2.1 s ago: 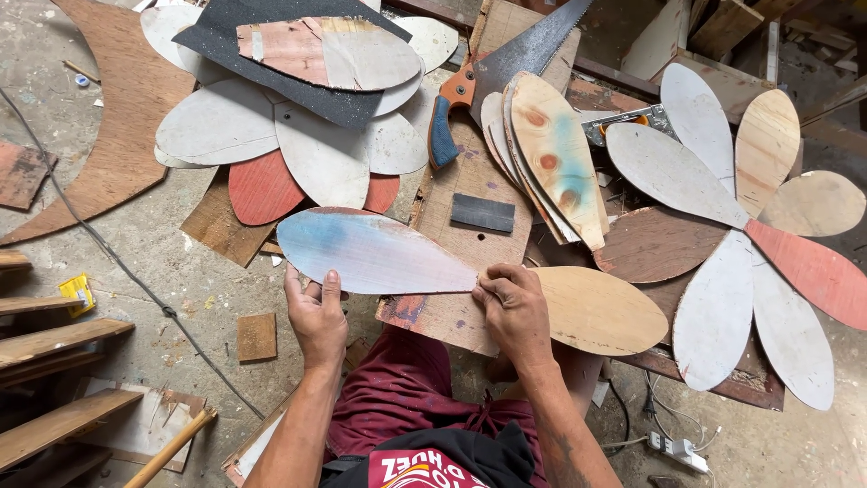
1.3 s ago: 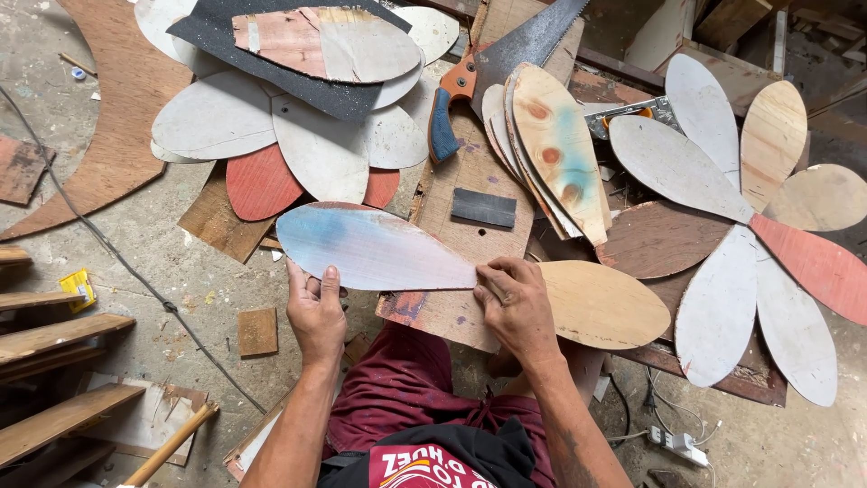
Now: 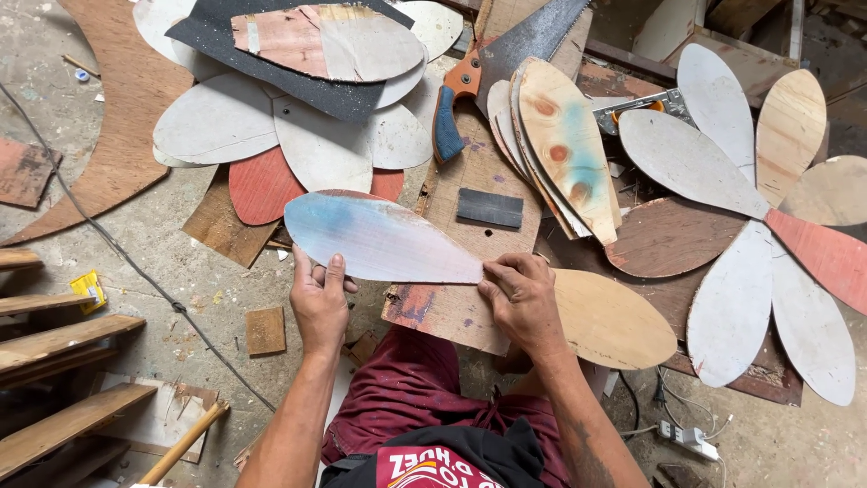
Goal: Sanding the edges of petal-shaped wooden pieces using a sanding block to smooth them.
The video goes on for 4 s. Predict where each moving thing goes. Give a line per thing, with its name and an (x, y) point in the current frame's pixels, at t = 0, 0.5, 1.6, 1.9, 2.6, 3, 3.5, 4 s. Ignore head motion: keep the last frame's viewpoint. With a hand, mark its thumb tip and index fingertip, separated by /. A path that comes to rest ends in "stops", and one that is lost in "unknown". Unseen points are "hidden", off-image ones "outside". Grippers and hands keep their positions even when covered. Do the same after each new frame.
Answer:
left hand: (336, 254)/(296, 241) (337, 263)/(293, 250) (460, 287)/(468, 257) (460, 288)/(470, 253) (458, 287)/(471, 253) (457, 289)/(471, 253) (456, 288)/(464, 262) (457, 288)/(463, 265)

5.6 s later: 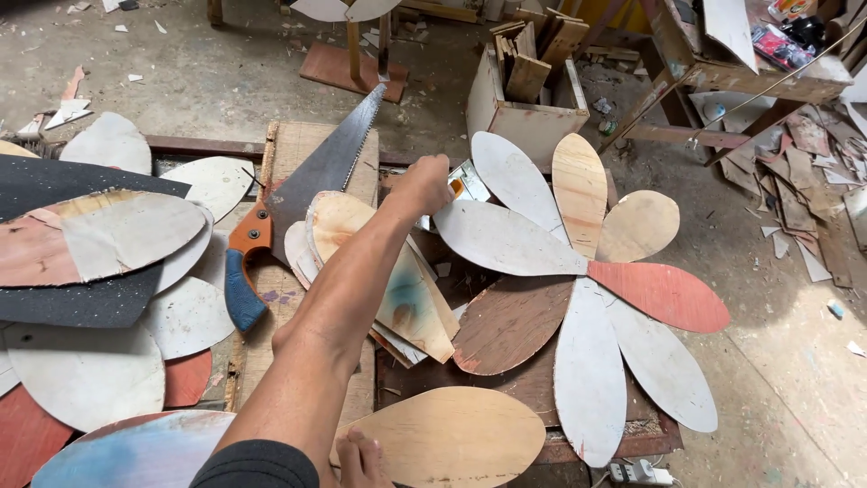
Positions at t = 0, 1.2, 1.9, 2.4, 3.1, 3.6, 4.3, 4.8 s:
chrome and yellow staple gun: (458, 187) outside outside outside outside outside outside outside
left hand: (447, 196)/(442, 182) outside outside outside outside outside outside outside
right hand: (329, 454)/(336, 454) outside/(299, 487) outside/(309, 465) stops

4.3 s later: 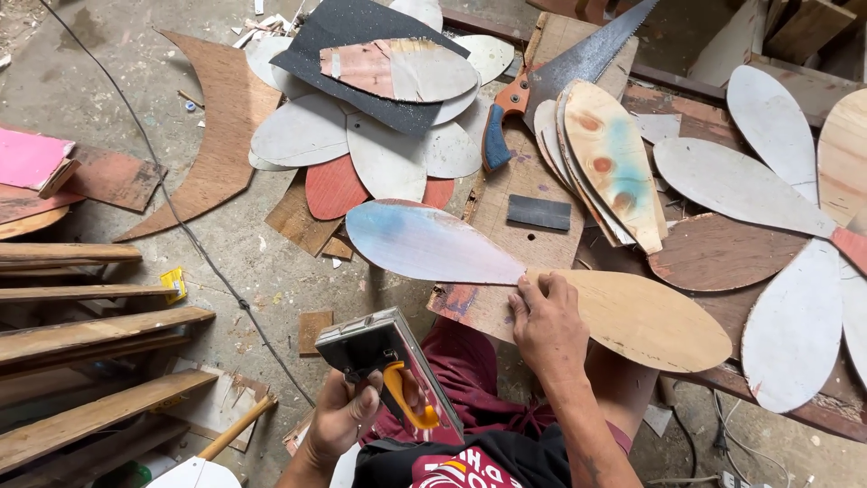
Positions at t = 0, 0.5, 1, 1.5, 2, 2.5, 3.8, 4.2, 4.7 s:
blue and pink painted wooden petal: (428, 245) (428, 245) (428, 245) (428, 245) (428, 245) (428, 245) (420, 246) (415, 248) (411, 249)
plain tan wooden petal: (641, 320) (641, 320) (641, 320) (641, 320) (623, 337) (611, 333) (611, 337) (611, 338) (608, 343)
chrome and yellow staple gun: (390, 377) (429, 330) (498, 286) (502, 284) (501, 284) (502, 290) (500, 305) (512, 295) (511, 295)
dark gray sanding block: (539, 213) (539, 213) (539, 213) (539, 213) (528, 204) (517, 200) stops
left hand: (376, 392)/(388, 380) (425, 343)/(435, 322) (508, 285)/(495, 251) (503, 298)/(485, 266) (501, 299)/(482, 266) (506, 308)/(486, 275) (508, 320)/(498, 314) (521, 311)/(502, 286) (522, 311)/(497, 290)
right hand: (514, 295)/(526, 279) (512, 294)/(525, 277) (507, 302)/(519, 282) (546, 289)/(524, 275) (519, 281)/(505, 263) (529, 292)/(497, 265) (521, 282)/(505, 273) (524, 292)/(502, 272) (519, 290)/(501, 270)

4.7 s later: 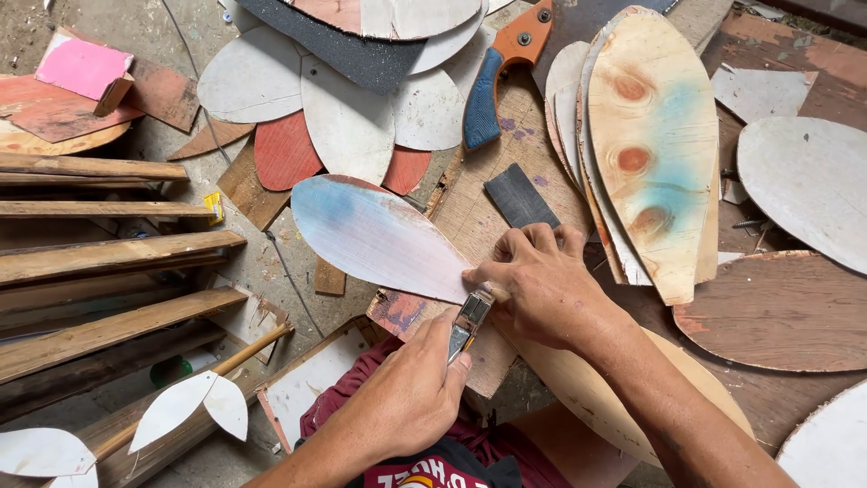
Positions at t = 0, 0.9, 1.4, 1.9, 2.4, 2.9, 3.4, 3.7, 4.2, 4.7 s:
plain tan wooden petal: (603, 390) (585, 376) stops
chrome and yellow staple gun: (463, 331) (460, 325) (460, 322) (460, 323) (460, 320) (460, 317) (459, 318) (461, 315) (456, 314) (452, 319)
left hand: (464, 359)/(452, 316) (463, 352)/(450, 309) (463, 353)/(449, 309) (463, 351)/(452, 321) (468, 348)/(452, 309) (466, 343)/(450, 308) (465, 348)/(444, 311) (465, 344)/(457, 314) (450, 349)/(440, 345) (447, 349)/(435, 342)
right hand: (491, 314)/(473, 285) (486, 307)/(470, 283) (488, 311)/(468, 282) (489, 307)/(468, 283) (492, 301)/(468, 276) (493, 296)/(466, 273) (488, 305)/(465, 276) (489, 305)/(466, 276) (488, 307)/(461, 269) (489, 304)/(456, 272)

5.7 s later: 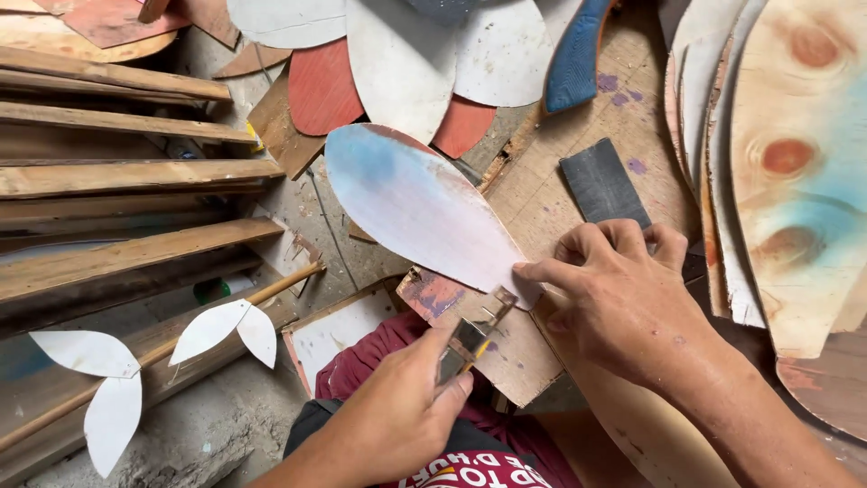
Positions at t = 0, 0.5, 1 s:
chrome and yellow staple gun: (466, 344) (497, 353) (507, 356)
left hand: (465, 384)/(469, 342) (488, 403)/(475, 342) (505, 405)/(481, 346)
right hand: (545, 308)/(526, 281) (548, 321)/(528, 285) (561, 334)/(533, 285)

